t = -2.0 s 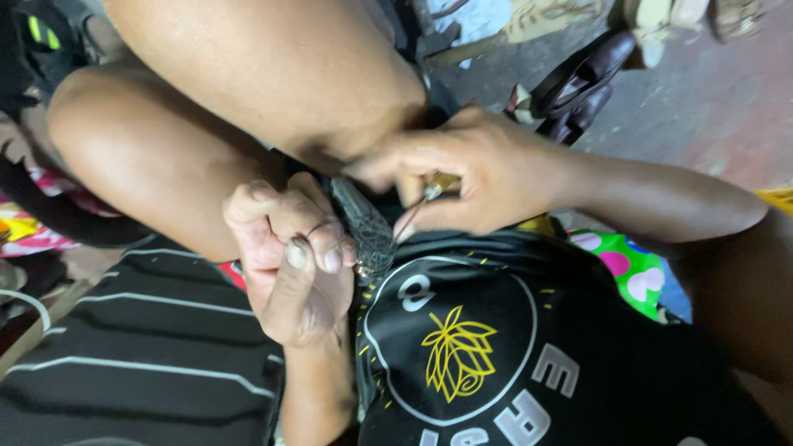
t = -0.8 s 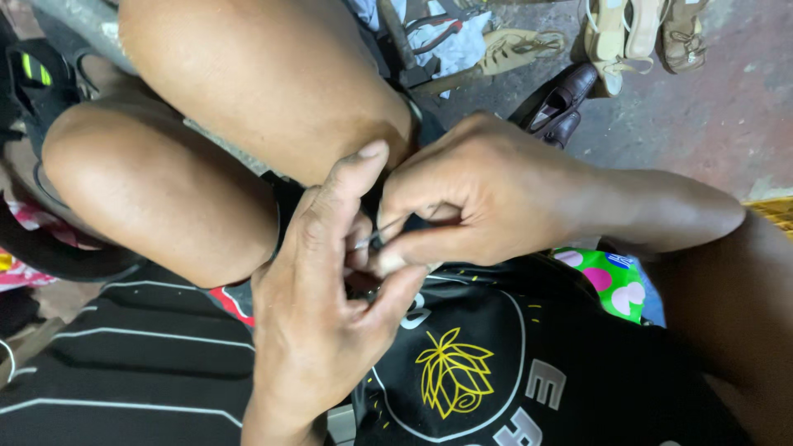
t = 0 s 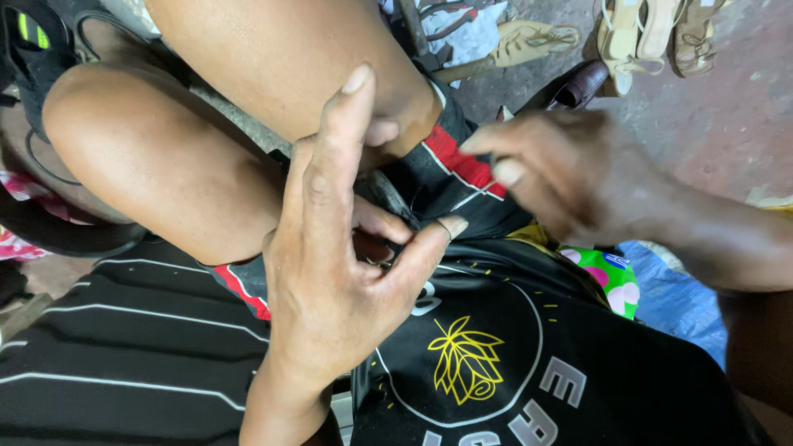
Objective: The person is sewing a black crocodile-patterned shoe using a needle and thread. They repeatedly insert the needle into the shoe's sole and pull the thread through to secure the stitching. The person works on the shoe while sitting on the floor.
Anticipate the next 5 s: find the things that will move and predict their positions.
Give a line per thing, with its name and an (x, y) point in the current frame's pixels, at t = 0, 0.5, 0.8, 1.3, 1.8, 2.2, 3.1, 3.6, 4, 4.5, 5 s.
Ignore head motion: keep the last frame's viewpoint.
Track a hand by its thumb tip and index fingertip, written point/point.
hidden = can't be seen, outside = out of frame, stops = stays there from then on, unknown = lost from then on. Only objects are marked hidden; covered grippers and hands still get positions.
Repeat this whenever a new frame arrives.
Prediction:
black crocodile-patterned shoe with gold chain: (384, 211) (366, 224) (368, 220) (357, 194) (371, 198) (370, 207) (353, 223) (368, 204) (322, 216) (288, 254) (292, 257)
sewing awl needle with yellow handle: (464, 175) (466, 158) (442, 156) (428, 132) (455, 157) (491, 145) (420, 190) (407, 168) (398, 152) (350, 210) (311, 257)
thin black thread: (465, 204) (439, 173) (347, 281) (349, 266) hidden hidden hidden hidden hidden (372, 145) (372, 145)
left hand: (454, 221)/(351, 78) (296, 263)/(245, 206) (336, 273)/(316, 300) (240, 347)/(231, 357) (357, 236)/(354, 263) (346, 232)/(350, 268) (361, 240)/(369, 242) (320, 272)/(321, 271) (368, 220)/(301, 152) (286, 287)/(274, 211) (300, 298)/(280, 215)
right hand: (511, 164)/(490, 139) (453, 229)/(406, 135) (418, 220)/(378, 151) (404, 191)/(379, 132) (421, 212)/(378, 102) (450, 240)/(411, 90) (417, 156)/(416, 173) (401, 106)/(417, 134) (396, 115)/(382, 143) (351, 244)/(318, 240) (346, 254)/(299, 250)

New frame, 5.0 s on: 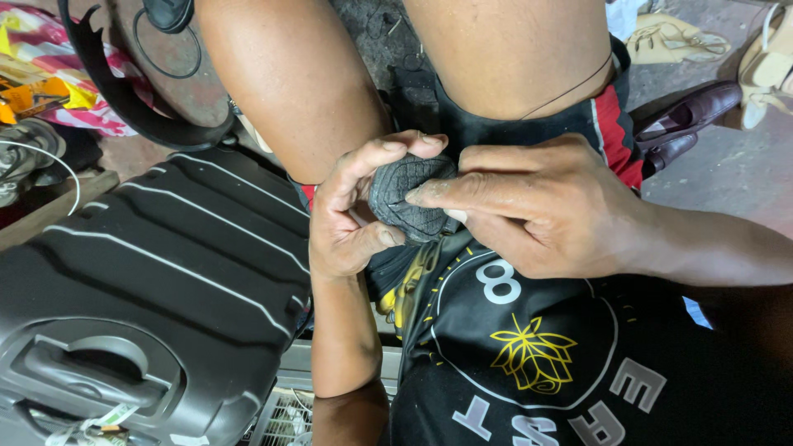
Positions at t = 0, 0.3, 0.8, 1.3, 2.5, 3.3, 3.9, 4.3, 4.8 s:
black crocodile-patterned shoe with gold chain: (409, 196) (427, 185) (484, 188) (500, 186) (476, 151) (472, 148) (494, 148) (521, 134) (499, 135)
sewing awl needle with yellow handle: (428, 202) (429, 188) (498, 179) (518, 157) hidden hidden (619, 116) (691, 118) (680, 128)
thin black thread: (570, 89) (570, 89) (570, 89) (570, 89) (570, 89) (570, 89) (415, 149) (375, 215) hidden
left hand: (401, 240)/(402, 150) (411, 213)/(417, 124) (487, 196)/(500, 126) (522, 179)/(539, 101) (401, 183)/(431, 145) (455, 214)/(461, 167) (392, 198)/(369, 159) (374, 231)/(357, 222) (434, 174)/(447, 169)
right hand: (460, 210)/(422, 190) (495, 205)/(451, 177) (568, 215)/(520, 173) (576, 204)/(554, 164) (595, 187)/(575, 172) (582, 216)/(580, 168) (617, 154)/(612, 142) (639, 132)/(643, 132) (635, 136)/(629, 126)

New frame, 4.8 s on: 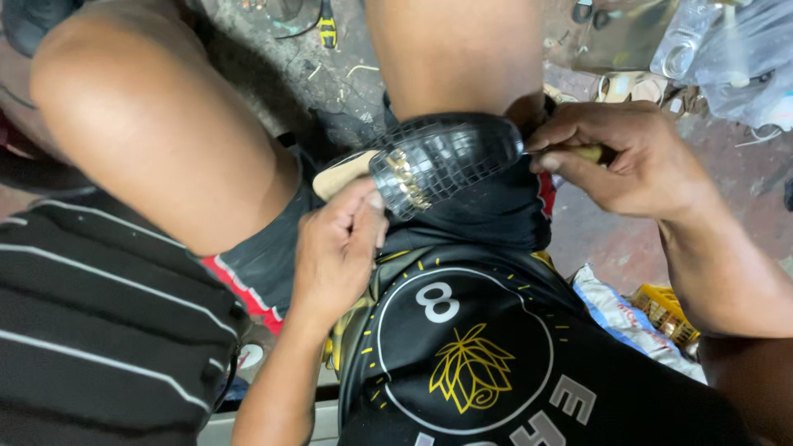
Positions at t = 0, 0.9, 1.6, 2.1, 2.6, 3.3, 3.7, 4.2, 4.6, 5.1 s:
black crocodile-patterned shoe with gold chain: (431, 164) (412, 164) (416, 167) (391, 177) (393, 175) (386, 160) stops
sewing awl needle with yellow handle: (580, 152) (503, 145) (506, 159) (509, 168) (516, 164) (532, 183) (542, 179) (513, 223) (527, 181) (557, 166)
thin black thread: hidden hidden hidden (512, 130) (533, 119) (483, 196) (521, 180) (554, 124) (527, 148) (478, 110)
left hand: (373, 203)/(385, 197) (395, 203)/(379, 232) (383, 210)/(371, 223) (365, 206)/(357, 232) (350, 185)/(362, 190) (434, 232)/(422, 195) (473, 193)/(474, 179) (477, 168)/(472, 155) (441, 154)/(437, 81) (414, 146)/(402, 60)
right hand: (546, 160)/(541, 152) (525, 167)/(520, 158) (510, 184)/(519, 166) (487, 194)/(536, 158) (483, 200)/(557, 162) (496, 214)/(559, 183) (495, 205)/(557, 180) (504, 250)/(534, 209) (484, 192)/(487, 176) (505, 176)/(510, 151)

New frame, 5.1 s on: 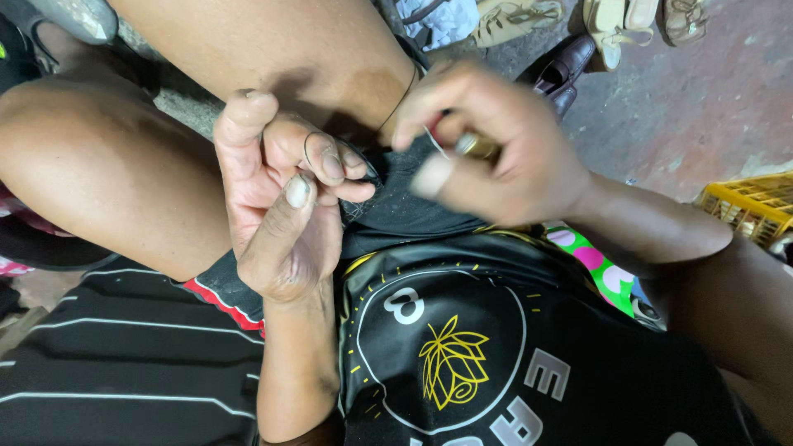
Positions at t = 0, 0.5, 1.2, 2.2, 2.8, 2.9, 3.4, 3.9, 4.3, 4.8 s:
black crocodile-patterned shoe with gold chain: (356, 198) (356, 198) (356, 198) (387, 184) (333, 184) (337, 177) (345, 179) (344, 178) (339, 180) (342, 173)
sewing awl needle with yellow handle: (468, 145) (551, 56) hidden (442, 182) (456, 118) (462, 106) (470, 102) (471, 98) (467, 112) (466, 92)
thin black thread: (310, 149) (499, 111) (478, 70) (345, 182) (334, 209) (333, 213) (326, 229) (307, 240) (302, 266) (325, 228)
left hand: (304, 180)/(264, 94) (414, 188)/(396, 119) (477, 185)/(432, 41) (370, 209)/(342, 107) (340, 254)/(305, 232) (328, 239)/(306, 230) (319, 243)/(307, 240) (307, 256)/(295, 261) (253, 293)/(254, 341) (157, 342)/(159, 356)
right hand: (417, 173)/(412, 146) (536, 88)/(525, 113) (471, 164)/(458, 141) (407, 225)/(386, 147) (416, 151)/(402, 101) (425, 144)/(411, 93) (429, 140)/(420, 85) (433, 140)/(425, 84) (425, 156)/(419, 99) (430, 148)/(429, 93)

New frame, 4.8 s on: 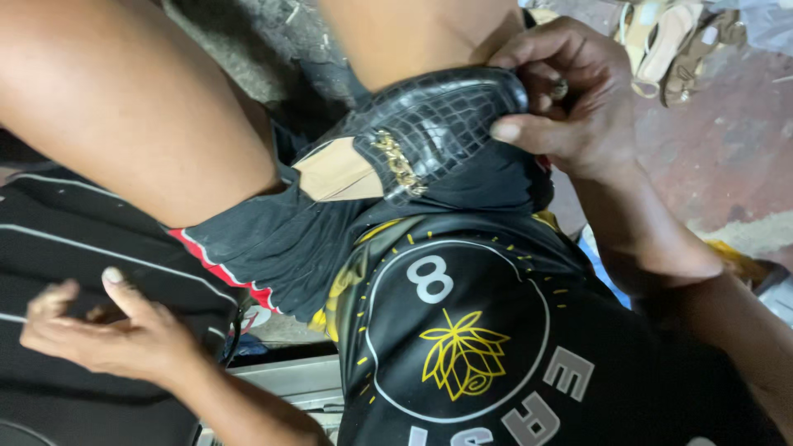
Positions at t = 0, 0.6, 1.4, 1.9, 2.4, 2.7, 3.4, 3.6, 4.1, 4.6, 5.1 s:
black crocodile-patterned shoe with gold chain: (415, 134) (431, 141) (379, 144) (402, 139) (406, 129) (365, 146) (374, 117) (379, 124) (376, 144) (383, 140) (308, 196)
sewing awl needle with yellow handle: (559, 89) (544, 131) (442, 155) (507, 109) (526, 102) (621, 62) (422, 155) (475, 97) (501, 61) (501, 54) outside
left hand: (113, 276)/(108, 294) (357, 174)/(345, 201) (338, 174)/(325, 218) (320, 208)/(309, 254) (344, 194)/(341, 185) (353, 177)/(348, 182) (362, 199)/(340, 235) (349, 195)/(340, 233) (326, 194)/(326, 209) (361, 193)/(297, 87) (218, 277)/(276, 113)
right hand: (501, 136)/(515, 80) (487, 149)/(503, 90) (415, 200)/(424, 120) (465, 128)/(464, 77) (469, 127)/(485, 107) (536, 112)/(555, 114) (379, 129)/(441, 105) (408, 105)/(451, 95) outside/(501, 12) (461, 85)/(449, 110) (524, 46)/(487, 13)

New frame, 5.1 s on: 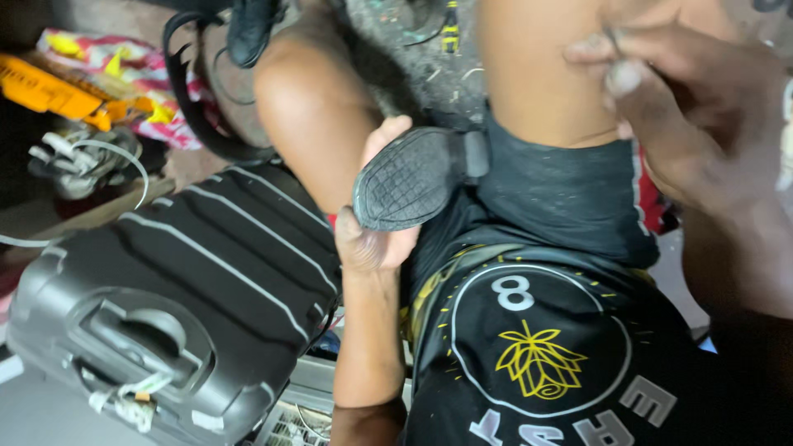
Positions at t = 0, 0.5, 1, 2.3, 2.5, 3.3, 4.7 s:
black crocodile-patterned shoe with gold chain: (415, 177) (388, 193) (393, 192) (470, 136) (480, 129) (495, 120) (505, 123)
sewing awl needle with yellow handle: (615, 43) (472, 151) (352, 241) (519, 187) (533, 184) hidden (649, 153)
thin black thread: hidden (575, 140) (575, 140) (494, 84) (511, 79) (525, 69) (421, 175)
left hand: (343, 220)/(403, 122) (312, 241)/(393, 145) (319, 238)/(400, 143) (510, 201)/(488, 114) (525, 195)/(503, 116) (549, 177)/(526, 105) (251, 215)/(257, 218)
right hand: (608, 85)/(583, 60) (415, 233)/(381, 220) (407, 248)/(365, 235) (560, 218)/(535, 180) (579, 214)/(547, 180) (581, 182)/(573, 163) (632, 169)/(628, 163)

